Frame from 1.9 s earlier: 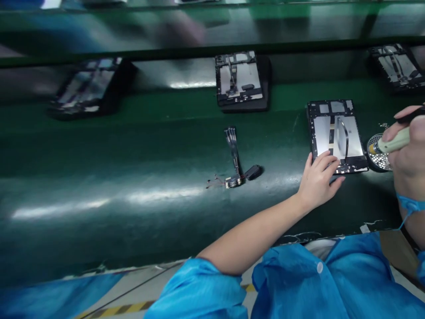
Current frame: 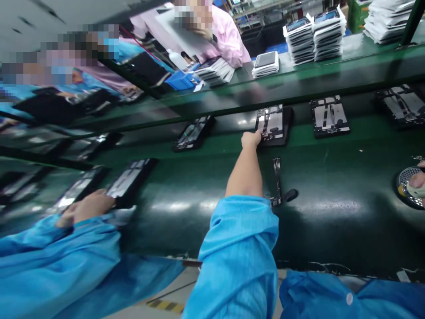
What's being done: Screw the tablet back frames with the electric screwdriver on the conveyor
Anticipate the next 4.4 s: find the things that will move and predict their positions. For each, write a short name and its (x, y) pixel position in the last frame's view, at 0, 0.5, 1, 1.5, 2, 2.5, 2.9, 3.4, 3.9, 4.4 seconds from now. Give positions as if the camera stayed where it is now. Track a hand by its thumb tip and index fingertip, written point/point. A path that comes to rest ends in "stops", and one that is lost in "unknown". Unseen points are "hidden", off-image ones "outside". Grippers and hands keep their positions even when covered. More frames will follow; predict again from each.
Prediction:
pale green electric screwdriver: (418, 184) (423, 186) outside outside outside outside outside outside outside outside
black and silver tablet frame: (279, 125) (273, 125) (278, 124) (351, 179) (370, 191) (367, 173) stops
right hand: outside (423, 171)/outside (419, 165)/outside outside outside outside outside outside (422, 147)/outside (419, 145)/outside

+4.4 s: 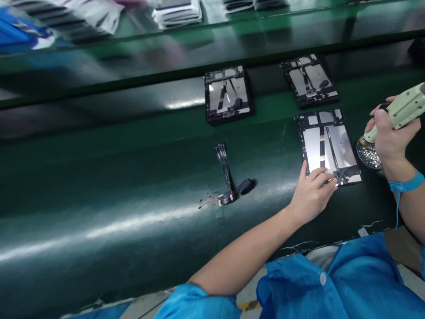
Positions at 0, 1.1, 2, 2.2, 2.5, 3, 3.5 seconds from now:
pale green electric screwdriver: (403, 109) (378, 150) (400, 108) (400, 107) (400, 107) (369, 150) (367, 151)
black and silver tablet frame: (328, 148) (324, 138) (326, 138) (326, 138) (326, 138) (321, 139) (321, 140)
left hand: (334, 187)/(336, 184) (334, 175)/(337, 171) (333, 175)/(335, 172) (332, 175)/(335, 172) (332, 176)/(335, 171) (336, 179)/(333, 166) (337, 179)/(334, 167)
right hand: (374, 111)/(384, 105) (346, 159)/(354, 140) (376, 108)/(387, 100) (375, 109)/(387, 99) (375, 109)/(389, 99) (340, 157)/(349, 139) (338, 159)/(344, 144)

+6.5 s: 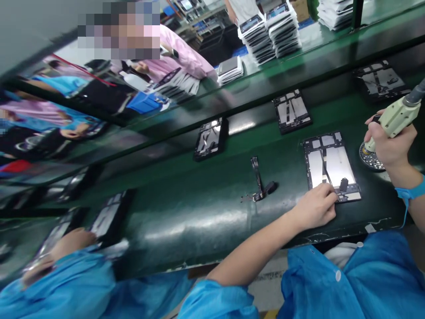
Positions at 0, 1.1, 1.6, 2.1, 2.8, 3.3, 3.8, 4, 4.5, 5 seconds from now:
pale green electric screwdriver: (396, 118) (404, 113) (394, 111) (392, 111) (352, 142) (351, 145) (389, 118) (392, 114) (392, 113) (370, 136)
black and silver tablet frame: (331, 168) (329, 160) (327, 147) stops
left hand: (332, 203)/(333, 201) (333, 194)/(338, 190) (333, 179)/(337, 174) (333, 179)/(337, 175) (336, 174)/(340, 169) (337, 175)/(340, 170) (335, 174)/(339, 170) (335, 175)/(339, 170) (335, 175)/(339, 170) (339, 177)/(337, 167)
right hand: (369, 124)/(375, 118) (378, 119)/(384, 110) (370, 115)/(382, 107) (369, 116)/(381, 107) (332, 150)/(337, 139) (328, 156)/(333, 144) (378, 111)/(387, 104) (374, 114)/(387, 107) (375, 114)/(386, 108) (368, 121)/(376, 113)

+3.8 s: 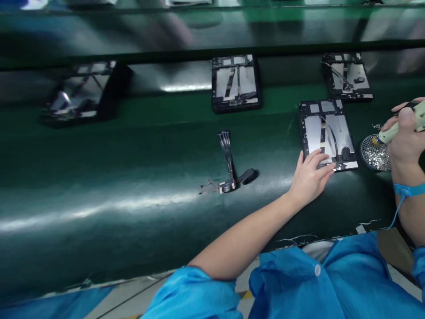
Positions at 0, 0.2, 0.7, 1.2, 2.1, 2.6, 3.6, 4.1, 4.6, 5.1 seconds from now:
pale green electric screwdriver: (410, 121) (412, 117) (410, 117) (393, 137) (373, 145) (399, 149) (409, 138) (415, 136) (414, 134) (410, 130)
black and silver tablet frame: (327, 136) (327, 136) (327, 136) (327, 136) (324, 136) (330, 139) (265, 83) (279, 69) (267, 73) (267, 73)
black and silver tablet frame: (347, 76) (347, 76) (347, 76) (347, 76) (347, 76) (347, 76) (347, 76) (347, 76) (332, 64) (322, 82)
left hand: (331, 171)/(335, 167) (330, 171)/(334, 167) (330, 171)/(334, 167) (334, 175)/(333, 163) (334, 176)/(335, 163) (311, 147)/(304, 147) (242, 88)/(239, 84) (275, 76)/(275, 80) (305, 86)/(295, 86) (293, 84)/(288, 81)
right hand: (402, 110)/(413, 104) (392, 112)/(407, 108) (391, 113)/(404, 109) (399, 120)/(410, 112) (337, 154)/(349, 140) (378, 145)/(393, 130) (389, 133)/(402, 125) (382, 132)/(394, 124) (379, 133)/(388, 127) (383, 128)/(387, 124)

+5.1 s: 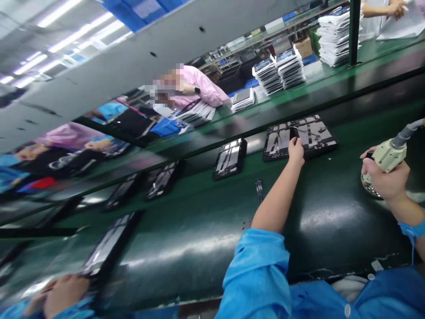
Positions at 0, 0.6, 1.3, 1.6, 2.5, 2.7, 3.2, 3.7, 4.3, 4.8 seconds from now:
pale green electric screwdriver: (386, 157) (389, 149) (391, 147) (390, 149) (392, 148) (392, 144) (386, 146) (388, 145) (365, 173) (353, 178)
black and silver tablet frame: (313, 136) (341, 196) (335, 173) (335, 173) (335, 173) (335, 173) (335, 173) (335, 173) (334, 169) (332, 169)
left hand: (301, 136)/(298, 134) (321, 204)/(316, 193) (349, 219)/(350, 215) (345, 235)/(352, 229) (343, 211)/(346, 204) (343, 207)/(345, 199) (341, 207)/(344, 203) (341, 208)/(344, 203) (343, 201)/(346, 196) (343, 201)/(347, 195)
right hand: (363, 159)/(368, 155) (365, 153)/(371, 148) (366, 153)/(372, 147) (365, 153)/(373, 148) (372, 150)/(380, 141) (373, 143)/(382, 135) (369, 147)/(378, 138) (371, 147)/(381, 140) (356, 165)/(361, 156) (335, 182)/(340, 171)

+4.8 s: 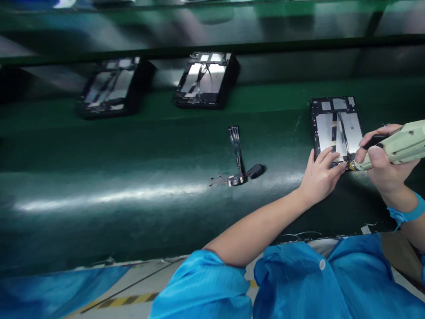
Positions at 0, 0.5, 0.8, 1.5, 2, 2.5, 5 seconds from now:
pale green electric screwdriver: (398, 146) (420, 141) outside outside (396, 147) (392, 147) outside
black and silver tablet frame: (338, 134) (339, 134) (339, 134) (339, 134) (337, 134) (337, 134) (307, 69)
left hand: (342, 171)/(345, 165) (340, 172)/(344, 166) (340, 171)/(343, 166) (342, 173)/(343, 166) (345, 175)/(344, 163) (344, 175)/(343, 164) (374, 287)/(365, 275)
right hand: (364, 148)/(377, 134) (392, 136)/(402, 125) (414, 114)/outside (414, 114)/outside (360, 151)/(373, 133) (354, 152)/(365, 138) outside

